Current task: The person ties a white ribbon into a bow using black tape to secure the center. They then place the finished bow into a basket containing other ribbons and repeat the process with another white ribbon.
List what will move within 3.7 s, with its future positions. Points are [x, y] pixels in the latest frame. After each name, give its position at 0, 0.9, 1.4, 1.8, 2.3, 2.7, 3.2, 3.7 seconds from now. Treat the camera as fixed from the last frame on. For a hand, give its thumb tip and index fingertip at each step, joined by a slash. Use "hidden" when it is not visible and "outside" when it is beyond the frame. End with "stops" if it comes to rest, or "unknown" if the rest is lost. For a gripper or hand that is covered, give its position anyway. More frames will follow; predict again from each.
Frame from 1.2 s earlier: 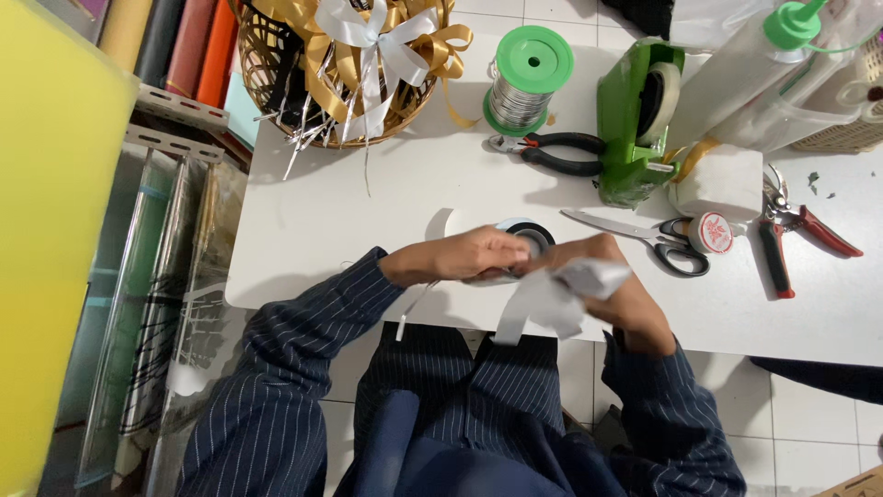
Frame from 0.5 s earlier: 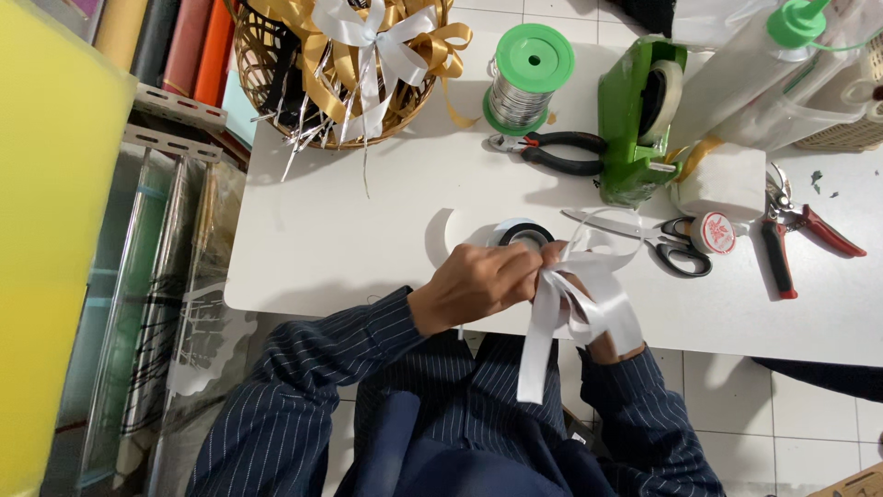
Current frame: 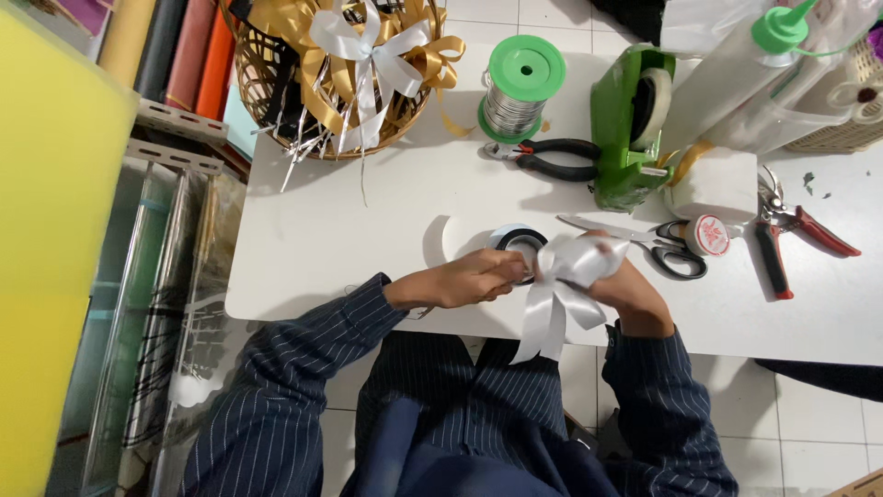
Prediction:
white ribbon bow: [555, 280] [508, 246] [520, 221] [506, 234] [495, 213] [496, 211] [401, 161] [310, 18]
left hand: [526, 266]/[521, 285] [519, 263]/[516, 275] [469, 251]/[505, 215] [523, 227]/[516, 209] [487, 206]/[491, 196] [507, 214]/[506, 204] [411, 155]/[396, 136] [319, 24]/[299, 0]
right hand: [564, 284]/[580, 245] [518, 247]/[534, 270] [538, 229]/[543, 244] [526, 240]/[527, 250] [623, 225]/[608, 218] [519, 237]/[524, 226] [493, 251]/[492, 238] [573, 268]/[566, 263]

